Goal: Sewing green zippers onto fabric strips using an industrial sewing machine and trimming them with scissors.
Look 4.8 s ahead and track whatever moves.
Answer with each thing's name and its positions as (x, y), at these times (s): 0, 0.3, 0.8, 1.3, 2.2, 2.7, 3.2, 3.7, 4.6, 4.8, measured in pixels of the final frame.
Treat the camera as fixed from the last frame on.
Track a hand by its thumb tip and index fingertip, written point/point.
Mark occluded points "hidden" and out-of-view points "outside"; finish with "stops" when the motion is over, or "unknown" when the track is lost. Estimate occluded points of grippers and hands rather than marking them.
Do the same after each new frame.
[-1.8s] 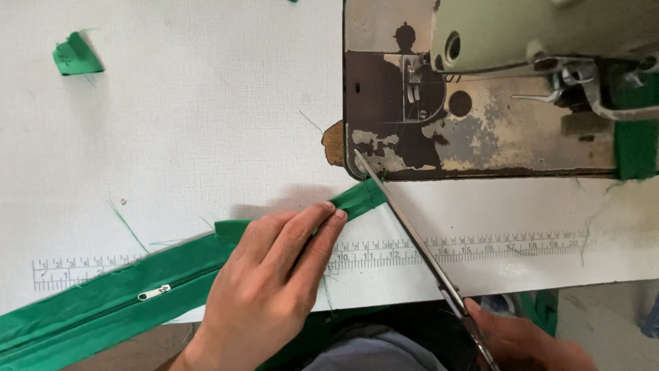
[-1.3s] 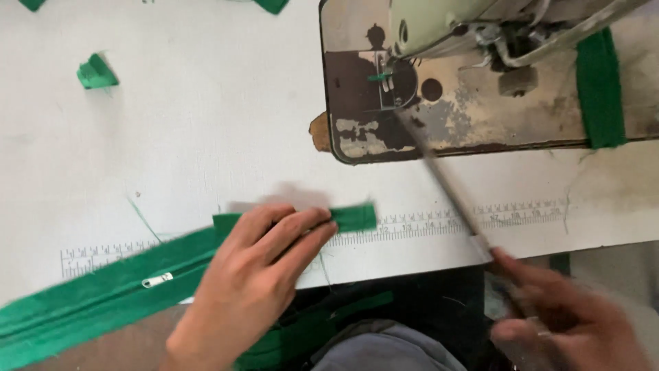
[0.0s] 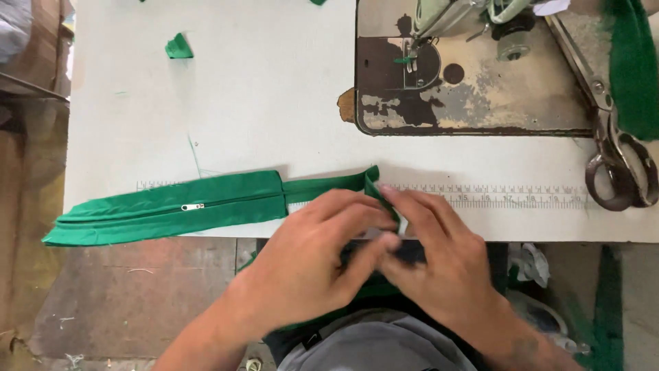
green zipper with fabric tab: (216, 203) (225, 203) (239, 209) (250, 179) (272, 184) (273, 209) (247, 206) (370, 211) (364, 234) (330, 249)
left hand: (379, 229)/(382, 226) (379, 201)/(373, 161) (389, 208)/(380, 207) (410, 186)/(403, 182) (400, 215)/(415, 180) (414, 248)/(421, 185) (392, 233)/(402, 200) (369, 215)/(387, 181) (389, 204)/(390, 189) (408, 216)/(384, 189)
right hand: (377, 252)/(391, 196) (412, 195)/(414, 163) (434, 188)/(452, 139) (414, 200)/(419, 174) (416, 243)/(420, 183) (451, 167)/(473, 172) (409, 204)/(419, 187) (392, 237)/(413, 175) (398, 229)/(416, 168) (405, 232)/(418, 169)

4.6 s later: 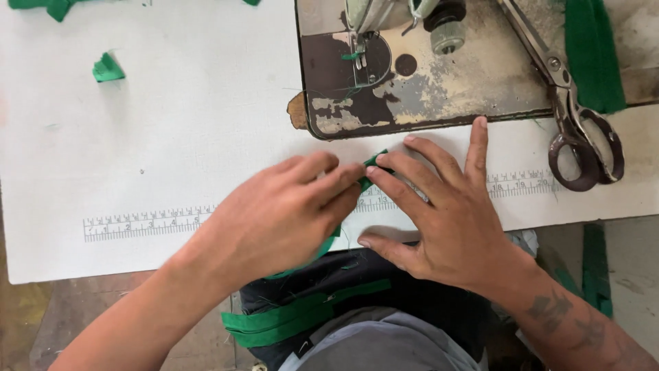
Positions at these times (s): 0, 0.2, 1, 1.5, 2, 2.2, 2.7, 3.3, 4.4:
large metal scissors: (559, 85) (559, 85) (538, 238) (465, 286) (460, 275) (458, 269) (522, 60) stops
green zipper with fabric tab: (321, 247) (285, 269) (302, 252) (300, 257) (309, 247) (309, 249) (374, 155) (344, 219) (361, 206)
green fabric strip offcut: hidden hidden hidden hidden hidden hidden (393, 120) (241, 76) (170, 80)
left hand: (345, 213)/(345, 196) (362, 226)/(338, 198) (346, 180)/(345, 177) (348, 181)/(346, 177) (350, 179)/(345, 174) (350, 178)/(342, 174) (369, 173)/(359, 180) (258, 93)/(244, 64) (371, 166)/(359, 104)
right hand: (357, 237)/(368, 172) (365, 240)/(371, 172) (574, 307)/(577, 281) outside/(496, 313) unknown

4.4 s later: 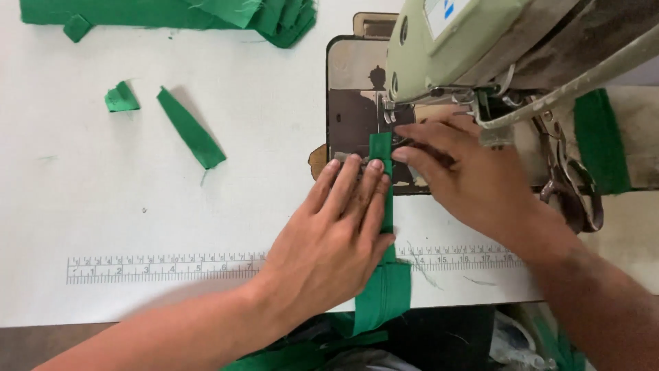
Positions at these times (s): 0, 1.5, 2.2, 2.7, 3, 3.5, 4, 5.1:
left hand: (395, 241)/(388, 178) (390, 210)/(400, 158) (380, 203)/(376, 184) (385, 180)/(377, 169) (379, 162)/(368, 175) (384, 178)/(379, 170) (386, 182)/(378, 174) (377, 160)/(370, 173)
right hand: (403, 158)/(402, 134) (398, 192)/(393, 176) (399, 198)/(394, 174) (395, 190)/(392, 170) (393, 186)/(393, 170) (395, 189)/(392, 166) (392, 189)/(392, 172) (391, 177)/(398, 170)

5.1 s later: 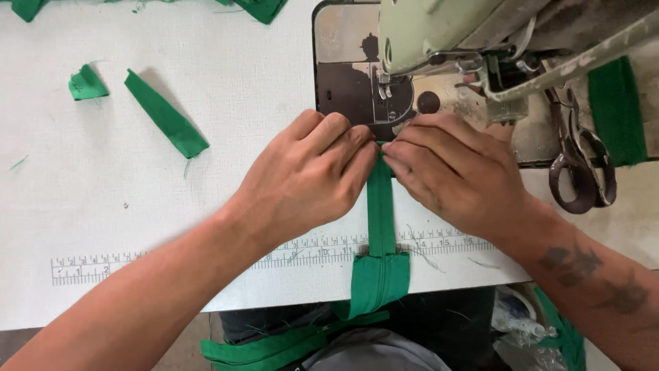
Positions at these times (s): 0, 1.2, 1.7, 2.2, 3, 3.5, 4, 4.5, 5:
green zipper with fabric tab: (381, 276) (380, 278) (374, 276) (343, 268) (186, 114) (188, 116) stops
left hand: (367, 136)/(360, 151) (365, 144)/(362, 155) (386, 215)/(367, 147) (304, 298)/(354, 253) (342, 214)/(353, 160) (366, 196)/(372, 151) (361, 199)/(371, 152) (361, 203)/(376, 152) (371, 209)/(371, 156)
right hand: (383, 155)/(391, 147) (385, 163)/(386, 149) (385, 219)/(385, 158) (365, 260)/(387, 158) (363, 257)/(375, 154) (380, 170)/(387, 147) (380, 152)/(382, 145) (383, 164)/(379, 145) (384, 172)/(384, 157)

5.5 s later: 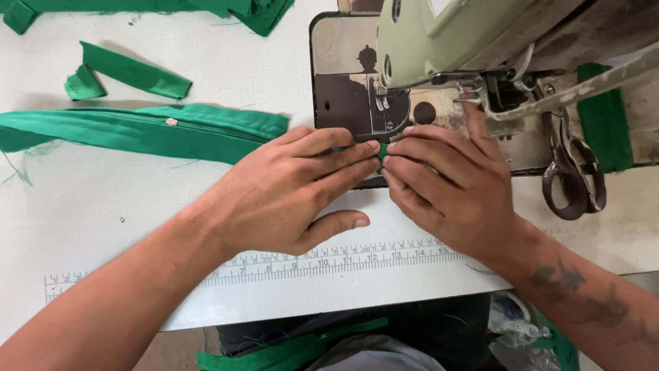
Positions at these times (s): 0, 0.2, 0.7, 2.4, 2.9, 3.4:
green zipper with fabric tab: (189, 132) (192, 132) (194, 134) (190, 117) (185, 120) (181, 119)
left hand: (368, 226)/(375, 161) (368, 221)/(377, 159) (377, 234)/(376, 162) (381, 196)/(370, 123) (381, 189)/(366, 120) (375, 188)/(365, 116)
right hand: (384, 171)/(388, 168) (382, 174)/(386, 168) (386, 199)/(387, 167) (407, 111)/(422, 74) (421, 88)/(425, 92) (651, 177)/outside

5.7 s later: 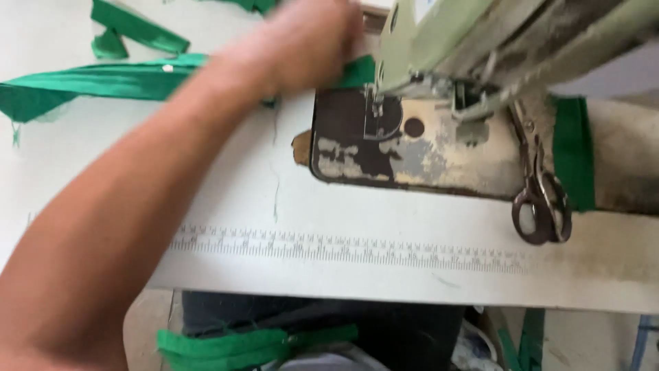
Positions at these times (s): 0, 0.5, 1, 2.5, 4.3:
large metal scissors: (531, 155) (531, 155) (531, 155) (477, 258) (512, 193)
green zipper with fabric tab: (170, 79) (166, 81) (80, 189) (123, 236) (271, 280)
left hand: (323, 52)/(327, 58) (358, 91)/(358, 69) (304, 236)/(304, 223) (281, 274)/(290, 263) outside

